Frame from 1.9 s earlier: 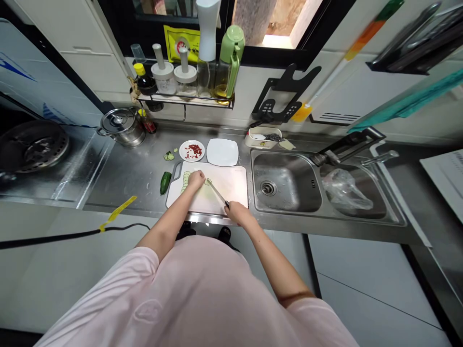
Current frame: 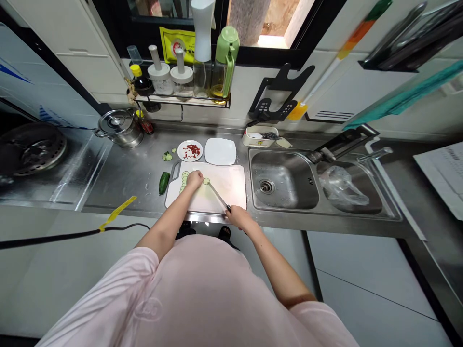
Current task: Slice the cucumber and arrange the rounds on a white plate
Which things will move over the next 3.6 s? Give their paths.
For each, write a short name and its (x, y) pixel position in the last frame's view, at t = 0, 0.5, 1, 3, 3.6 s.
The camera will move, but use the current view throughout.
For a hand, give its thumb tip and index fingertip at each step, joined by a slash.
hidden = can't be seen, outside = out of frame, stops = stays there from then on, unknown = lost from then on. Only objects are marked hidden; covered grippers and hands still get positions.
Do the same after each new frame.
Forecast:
steel cleaver with black handle: (220, 197) (220, 198) (221, 200) (240, 192) (241, 191)
thin cucumber round: (206, 180) (206, 180) (207, 181) (182, 195) hidden
left hand: (203, 178)/(202, 178) (202, 178)/(203, 177) (204, 181)/(205, 179) (180, 197)/(180, 194) (196, 183)/(196, 180)
right hand: (227, 210)/(230, 215) (228, 213)/(231, 218) (227, 214)/(230, 221) (241, 198)/(242, 204) (242, 199)/(248, 198)

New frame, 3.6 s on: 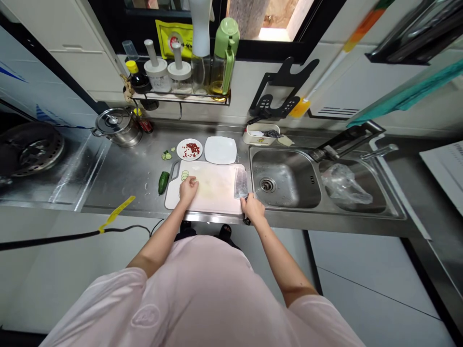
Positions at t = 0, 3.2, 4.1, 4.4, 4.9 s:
steel cleaver with black handle: (242, 190) (245, 179) stops
white squarish plate: (221, 150) (216, 171) (213, 182) stops
left hand: (196, 183)/(196, 179) (200, 184)/(198, 186) (198, 196)/(195, 198) stops
right hand: (242, 198)/(249, 197) (232, 185)/(235, 185) (227, 198)/(229, 197) stops

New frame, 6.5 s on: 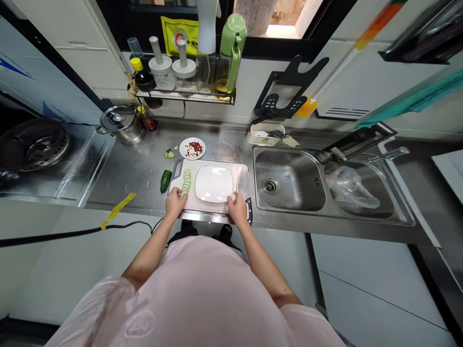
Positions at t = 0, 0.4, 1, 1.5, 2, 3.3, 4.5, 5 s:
thin cucumber round: (184, 194) (183, 194) (187, 188) (207, 179) (211, 176) (212, 176) stops
left hand: (186, 194)/(182, 193) (184, 196)/(180, 195) (188, 191)/(184, 192) (207, 177)/(203, 176) (213, 177)/(210, 174) (214, 174)/(211, 170) (212, 170)/(213, 165) (212, 171)/(214, 167)
right hand: (230, 197)/(233, 193) (231, 196)/(233, 192) (233, 193)/(232, 190) (224, 182)/(224, 179) (216, 175)/(214, 175) (217, 176)/(215, 177) (218, 173)/(217, 173) (217, 172)/(217, 173)

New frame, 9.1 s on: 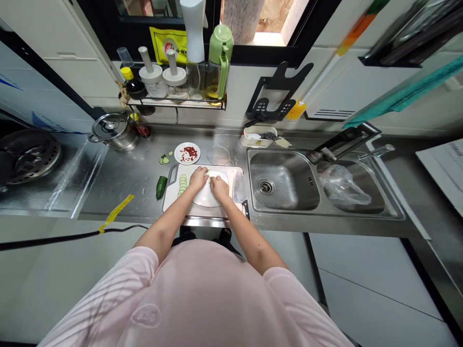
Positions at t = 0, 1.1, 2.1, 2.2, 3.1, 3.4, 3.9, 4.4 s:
left hand: (208, 176)/(208, 172) (207, 176)/(209, 172) (196, 195)/(197, 191) (191, 196)/(192, 192) (181, 199)/(176, 197) stops
right hand: (211, 181)/(211, 179) (211, 184)/(210, 180) (209, 198)/(207, 195) (209, 198)/(208, 195) (214, 198)/(211, 196) (215, 199)/(213, 196) stops

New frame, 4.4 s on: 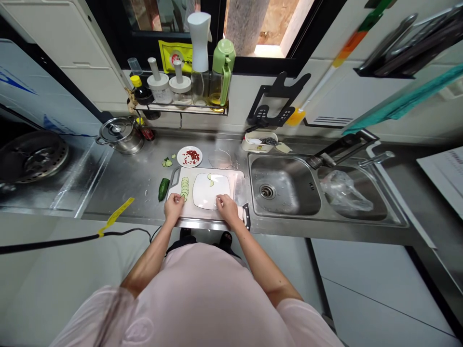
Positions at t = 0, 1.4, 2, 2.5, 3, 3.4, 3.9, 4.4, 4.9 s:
thin cucumber round: (182, 198) (206, 189) (207, 188) (208, 187) (208, 188) (210, 183) stops
left hand: (183, 198)/(181, 199) (200, 185)/(209, 194) (206, 189)/(206, 185) (210, 190)/(208, 184) (211, 191)/(208, 185) (211, 187)/(209, 181) (208, 182)/(208, 180) stops
right hand: (219, 200)/(216, 198) (211, 187)/(208, 188) (213, 188)/(211, 190) (214, 188)/(212, 190) (215, 189)/(213, 190) (216, 185)/(213, 186) (215, 180)/(214, 180) stops

